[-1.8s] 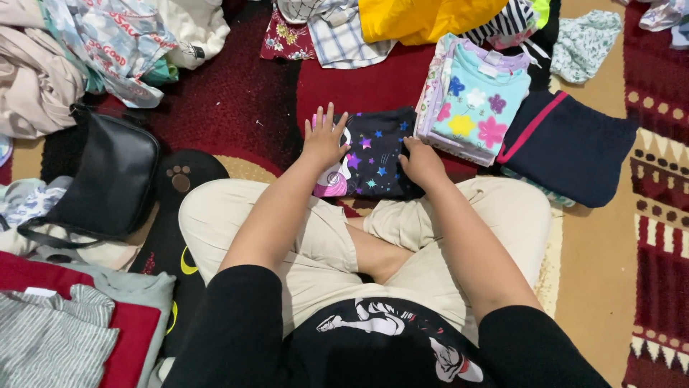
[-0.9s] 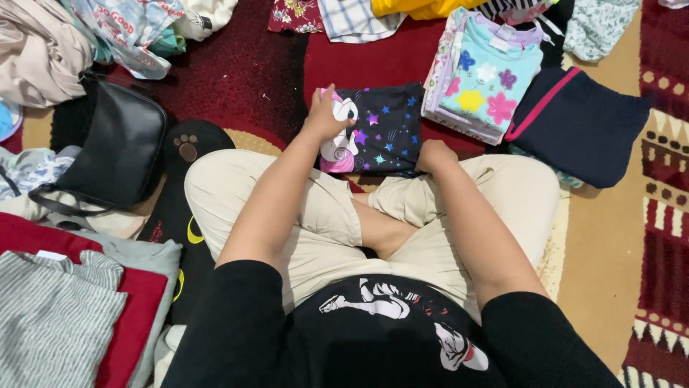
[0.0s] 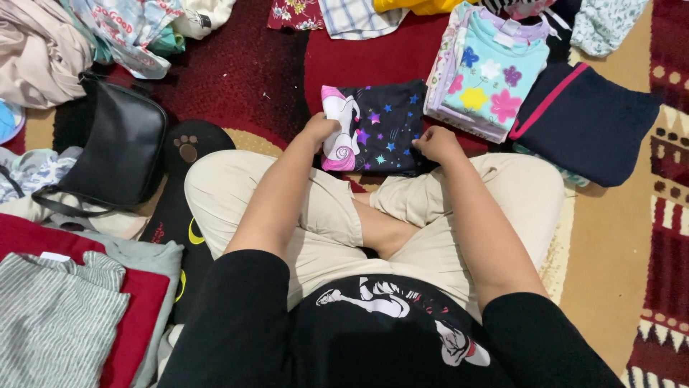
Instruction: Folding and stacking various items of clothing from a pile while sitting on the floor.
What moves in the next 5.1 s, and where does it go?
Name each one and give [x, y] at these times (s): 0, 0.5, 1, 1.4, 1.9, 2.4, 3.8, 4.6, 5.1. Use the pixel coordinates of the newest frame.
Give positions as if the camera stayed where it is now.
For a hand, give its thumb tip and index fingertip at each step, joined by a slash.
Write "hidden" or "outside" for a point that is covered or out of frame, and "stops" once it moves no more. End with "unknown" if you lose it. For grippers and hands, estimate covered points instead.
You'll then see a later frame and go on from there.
black unicorn print shirt: [372, 128] [387, 123] [424, 120] [430, 112] [410, 87] [381, 102] stops
left hand: [342, 128]/[332, 119] [369, 109]/[369, 88] [464, 181]/[472, 151] [412, 144]/[391, 132] [384, 110]/[360, 89] [352, 136]/[343, 129] [346, 145]/[337, 144] [338, 142]/[330, 136] [376, 159]/[376, 151]
right hand: [417, 142]/[423, 146] [416, 113]/[406, 127] [440, 97]/[412, 106] [447, 100]/[424, 108] [448, 82]/[434, 90] [403, 126]/[414, 123] [413, 141]/[422, 140] [423, 119]/[428, 123] [426, 70]/[428, 59]

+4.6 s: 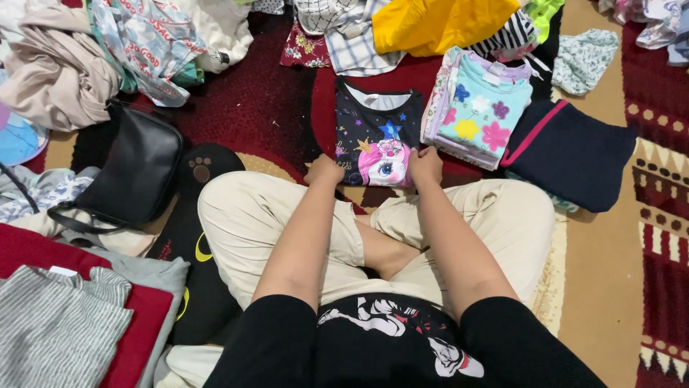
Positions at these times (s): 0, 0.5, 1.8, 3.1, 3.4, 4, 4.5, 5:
stack of folded shirts with turquoise flower top: [483, 108] [483, 108] [483, 108] [489, 110] [489, 108] [500, 102] [532, 96] [507, 87]
left hand: [336, 171]/[328, 166] [371, 188]/[371, 180] [350, 172]/[336, 161] [355, 165]/[343, 152] [354, 165]/[342, 152] [400, 166]/[398, 150] [445, 118]/[473, 118] [420, 89]/[443, 103]
right hand: [414, 151]/[419, 156] [415, 110]/[417, 101] [416, 178]/[424, 177] [491, 135]/[478, 149] [497, 133]/[479, 148] [502, 117]/[491, 125] [533, 109]/[524, 111] [504, 129]/[497, 127]

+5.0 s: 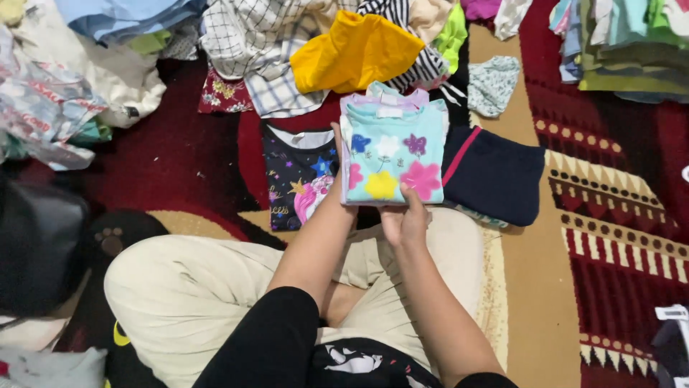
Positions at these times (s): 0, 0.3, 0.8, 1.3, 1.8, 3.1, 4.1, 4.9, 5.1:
stack of folded shirts with turquoise flower top: [393, 151] [317, 172] [310, 203] [307, 205] [306, 203] [304, 199] [298, 193] [298, 201] [297, 203]
left hand: [325, 139]/[353, 147] [263, 148]/[287, 161] [292, 188]/[275, 171] [285, 193]/[267, 179] [283, 193]/[265, 179] [279, 189]/[262, 174] [279, 194]/[246, 190] [286, 210]/[266, 206] [280, 210]/[259, 201]
right hand: [403, 184]/[401, 177] [328, 209]/[333, 202] [313, 239]/[330, 231] [316, 239]/[329, 239] [316, 237]/[327, 238] [316, 234]/[323, 235] [337, 197]/[358, 201] [305, 220]/[320, 212] [311, 215]/[320, 208]

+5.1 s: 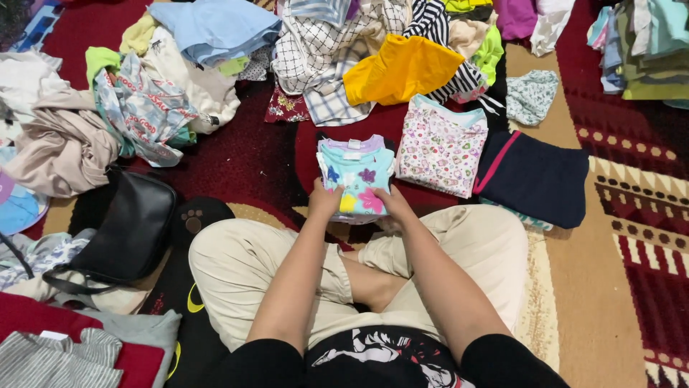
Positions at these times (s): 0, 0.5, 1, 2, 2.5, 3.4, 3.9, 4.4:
stack of folded shirts with turquoise flower top: [357, 179] [363, 171] [500, 50] [444, 147] stops
left hand: [341, 186]/[323, 181] [345, 173]/[325, 167] [462, 56]/[430, 30] [406, 166]/[395, 148] [382, 217]/[381, 194] [381, 218]/[379, 196] [379, 220]/[377, 198] [347, 167]/[339, 156]
right hand: [370, 188]/[376, 187] [377, 178]/[384, 180] [514, 82]/[518, 64] [463, 172]/[478, 170] [395, 210]/[400, 207] [397, 201]/[401, 195] stops

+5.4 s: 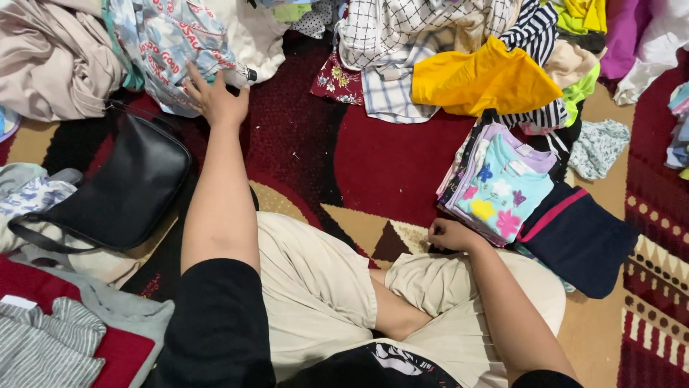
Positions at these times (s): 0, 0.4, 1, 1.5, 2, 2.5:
light blue garment with red dinosaur lettering: [178, 45] [173, 45] [415, 191] [422, 192] [419, 187] [405, 180]
left hand: [246, 88]/[222, 74] [243, 66]/[208, 52] [413, 248]/[421, 228] [391, 204]/[407, 183] [383, 157]/[386, 154] [319, 106]/[295, 71]
right hand: [429, 239]/[432, 239] [429, 240]/[432, 240] [432, 233]/[438, 230] [437, 221]/[445, 234] [464, 210]/[467, 201] [517, 193]/[523, 178]

